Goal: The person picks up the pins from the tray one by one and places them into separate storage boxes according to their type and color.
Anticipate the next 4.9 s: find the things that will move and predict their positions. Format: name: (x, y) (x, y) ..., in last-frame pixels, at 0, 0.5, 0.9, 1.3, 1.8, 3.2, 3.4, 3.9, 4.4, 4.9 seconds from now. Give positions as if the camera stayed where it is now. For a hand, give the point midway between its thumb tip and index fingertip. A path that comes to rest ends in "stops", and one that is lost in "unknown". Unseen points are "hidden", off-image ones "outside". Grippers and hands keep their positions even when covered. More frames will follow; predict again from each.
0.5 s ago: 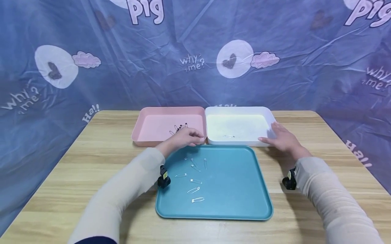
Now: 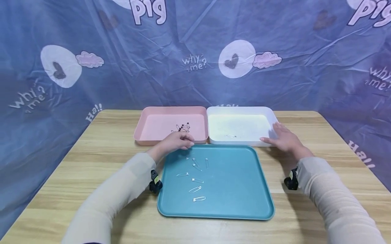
white safety pin: (186, 159) (186, 159) (187, 158) (188, 159) (190, 157) (218, 133) (222, 131) (228, 129) (230, 131) (231, 134)
left hand: (197, 143) (192, 149) (193, 155) (191, 158) (191, 159) (218, 133) (222, 131) (230, 129) (233, 129) (233, 131)

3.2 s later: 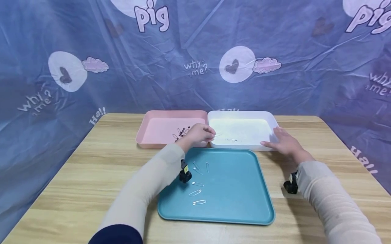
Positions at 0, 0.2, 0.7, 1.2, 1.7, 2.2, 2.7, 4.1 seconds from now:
white safety pin: (218, 136) (222, 134) (228, 132) (230, 134) stops
left hand: (219, 136) (223, 134) (230, 132) (234, 133) (234, 135) (233, 133) (231, 129) (207, 147)

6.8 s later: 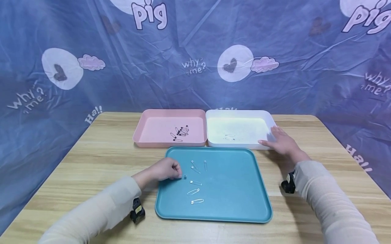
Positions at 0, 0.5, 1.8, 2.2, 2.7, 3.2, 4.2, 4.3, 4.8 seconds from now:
white safety pin: (183, 176) (189, 160) (211, 140) (218, 132) (223, 129) (226, 128) (229, 134) stops
left hand: (182, 178) (188, 161) (213, 141) (220, 133) (226, 130) (228, 129) (235, 132) stops

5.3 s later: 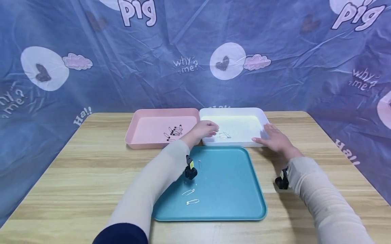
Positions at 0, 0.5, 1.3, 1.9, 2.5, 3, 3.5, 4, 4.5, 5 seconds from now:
white safety pin: (188, 164) (188, 164) (188, 164) (188, 164) (188, 164) (188, 157) (196, 143) (208, 133) (217, 128) (220, 128)
left hand: (222, 129) (215, 133) (199, 150) (192, 160) (190, 165) (189, 157) (196, 143) (209, 134) (218, 129) (223, 126)

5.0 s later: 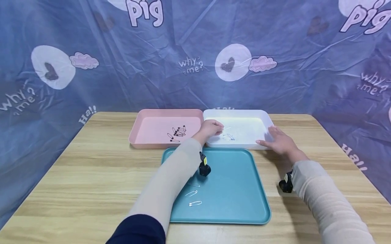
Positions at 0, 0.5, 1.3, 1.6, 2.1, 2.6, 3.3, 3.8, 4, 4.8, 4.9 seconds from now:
left hand: (227, 128) (228, 129) (222, 133) (225, 134) (230, 134) (225, 139) (212, 149) (202, 162) (200, 166) (195, 172) (195, 173)

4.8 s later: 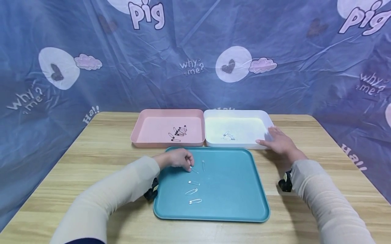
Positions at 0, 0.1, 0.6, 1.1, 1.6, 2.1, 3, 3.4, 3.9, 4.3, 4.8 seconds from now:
white safety pin: (194, 170) (194, 170) (195, 170) (194, 168) (201, 157) (216, 140) (231, 131) (232, 134) (234, 137) (238, 137) (238, 137)
left hand: (194, 170) (194, 170) (194, 170) (193, 168) (201, 157) (216, 140) (233, 132) (237, 133) (238, 135) (238, 133) (234, 131)

